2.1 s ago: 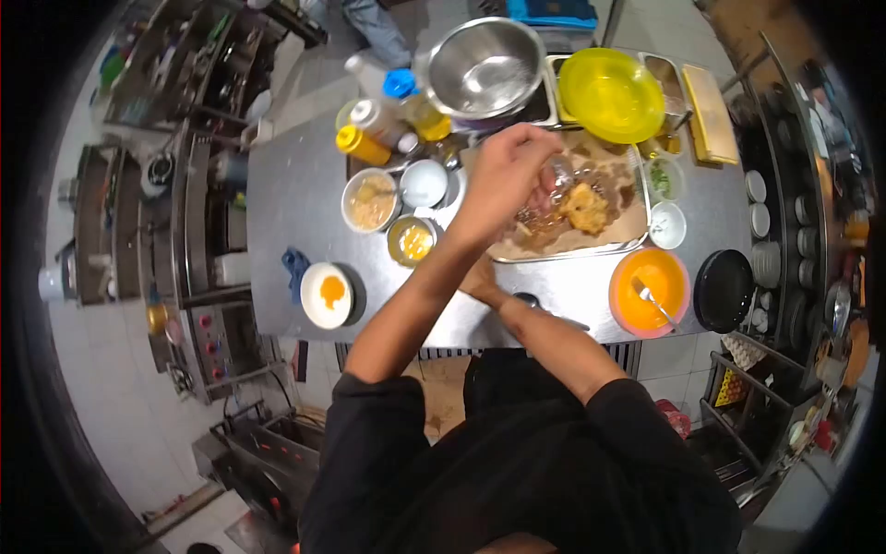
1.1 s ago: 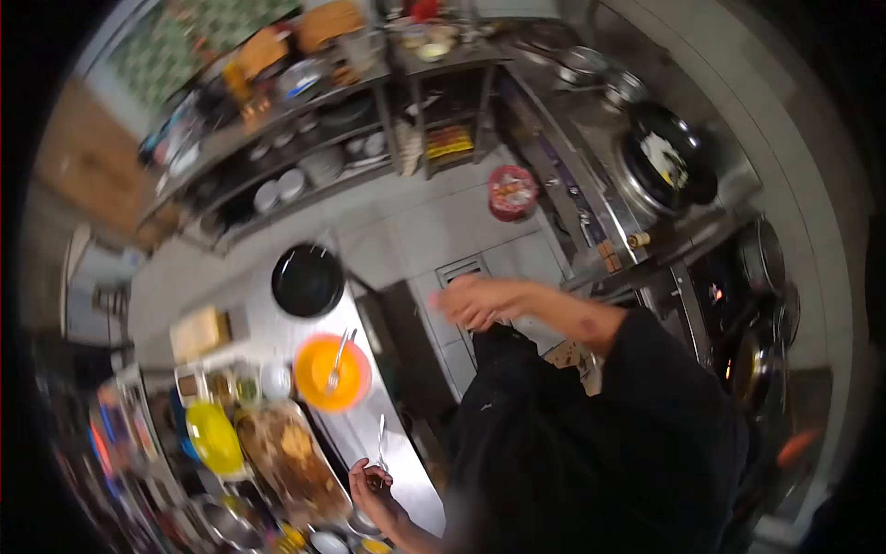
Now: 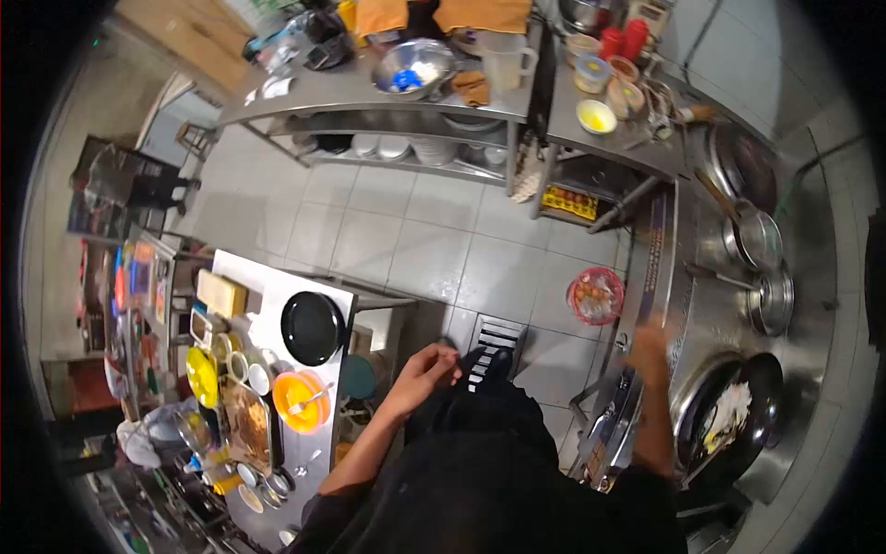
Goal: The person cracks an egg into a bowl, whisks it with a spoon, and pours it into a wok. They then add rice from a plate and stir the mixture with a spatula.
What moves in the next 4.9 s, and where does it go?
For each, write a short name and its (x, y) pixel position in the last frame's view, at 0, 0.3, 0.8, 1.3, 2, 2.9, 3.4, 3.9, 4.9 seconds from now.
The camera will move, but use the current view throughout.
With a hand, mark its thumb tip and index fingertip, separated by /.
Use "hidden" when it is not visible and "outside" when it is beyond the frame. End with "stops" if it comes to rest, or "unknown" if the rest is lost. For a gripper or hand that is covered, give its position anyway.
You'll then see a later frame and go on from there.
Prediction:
long metal spatula: (703, 463) (703, 463) (703, 463) (703, 463) (703, 463) (703, 463) (703, 463) (705, 459) (720, 433)
brown cloth: (471, 89) (471, 89) (473, 95) (629, 332) (708, 408) (690, 414) (693, 421) (690, 417) (697, 429)
left hand: (451, 353)/(457, 353) (469, 190)/(461, 178) (483, 100)/(476, 94) (634, 304)/(632, 314) (704, 402)/(706, 398) (702, 417)/(697, 425) (707, 421)/(705, 429) (708, 416)/(703, 422) (709, 422)/(703, 430)
right hand: (629, 323)/(636, 306) (546, 299)/(553, 279) (568, 304)/(577, 300) (652, 357)/(657, 341) (721, 434)/(734, 436) (636, 499)/(642, 502) (638, 504)/(642, 509) (701, 483)/(687, 477) (705, 465)/(718, 459)

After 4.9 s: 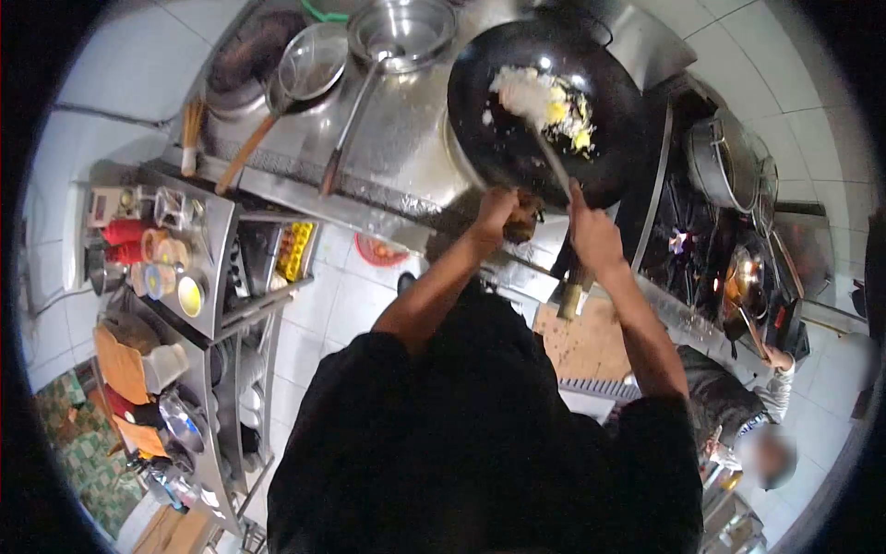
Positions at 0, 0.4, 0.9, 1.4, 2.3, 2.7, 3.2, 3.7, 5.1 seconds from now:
black wok: (545, 114) (542, 115) (550, 114) (552, 110) (554, 110) (554, 116) (553, 117) (553, 113) (571, 128)
long metal spatula: (551, 158) (556, 164) (581, 192) (561, 171) (555, 174) (606, 177) (586, 171) (603, 159) (550, 209)
right hand: (577, 218)/(579, 188) (576, 208)/(591, 199) (613, 226)/(625, 225) (590, 207)/(602, 207) (582, 219)/(594, 225) (624, 217)/(630, 217) (612, 217)/(625, 228) (644, 198)/(648, 198) (519, 315)/(506, 321)

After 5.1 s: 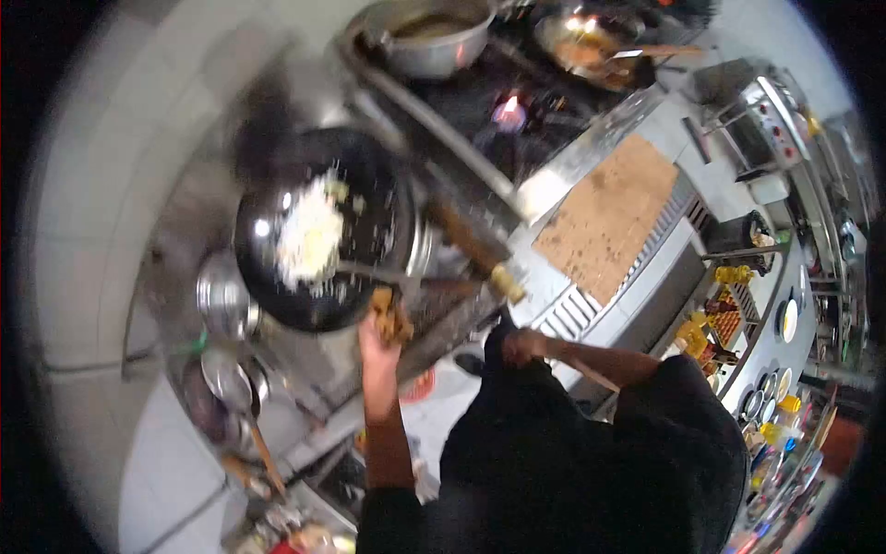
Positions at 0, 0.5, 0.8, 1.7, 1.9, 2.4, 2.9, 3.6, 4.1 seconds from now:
black wok: (325, 230) (325, 235) (322, 234) (311, 240) (322, 244) (329, 232) (315, 242) stops
long metal spatula: (399, 278) (399, 278) (399, 278) (366, 258) (371, 243) (347, 200) (339, 196) (318, 208) (379, 255)
brown cloth: (390, 317) (392, 316) (395, 316) (392, 311) (401, 307) (409, 298) (390, 313) (387, 314) (394, 309)
right hand: (500, 334)/(503, 345) (513, 301)/(496, 304) (512, 303)/(509, 309) (423, 257)/(392, 243) (407, 251)/(375, 238) (327, 187)/(331, 172) (322, 159)/(332, 146) (298, 185)/(297, 179) (412, 231)/(417, 220)

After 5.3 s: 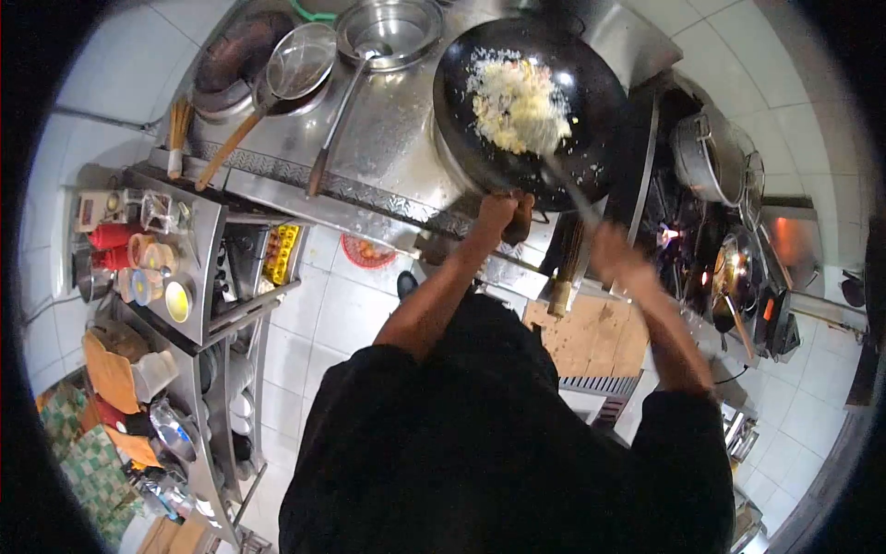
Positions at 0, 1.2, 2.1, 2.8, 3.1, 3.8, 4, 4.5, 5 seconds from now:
black wok: (532, 112) (534, 113) (541, 118) (540, 140) (524, 162) (513, 182) (506, 179) (512, 169) (539, 116)
long metal spatula: (569, 186) (540, 172) (629, 174) (569, 219) (542, 224) (545, 245) (541, 220) (540, 243) (569, 207)
brown cloth: (519, 219) (517, 220) (511, 217) (508, 255) (482, 277) (473, 292) (472, 297) (476, 266) (499, 205)
left hand: (521, 199)/(526, 196) (516, 196)/(524, 196) (507, 198)/(511, 196) (506, 232)/(510, 231) (479, 265)/(483, 262) (479, 264)/(487, 263) (475, 275)/(480, 276) (475, 258)/(480, 259) (508, 189)/(513, 194)
right hand: (587, 221)/(600, 234) (554, 204)/(562, 208) (684, 178)/(692, 184) (602, 289)/(605, 275) (564, 294)/(569, 279) (558, 294)/(566, 282) (552, 294)/(561, 282) (561, 305)/(568, 298) (586, 260)/(590, 254)

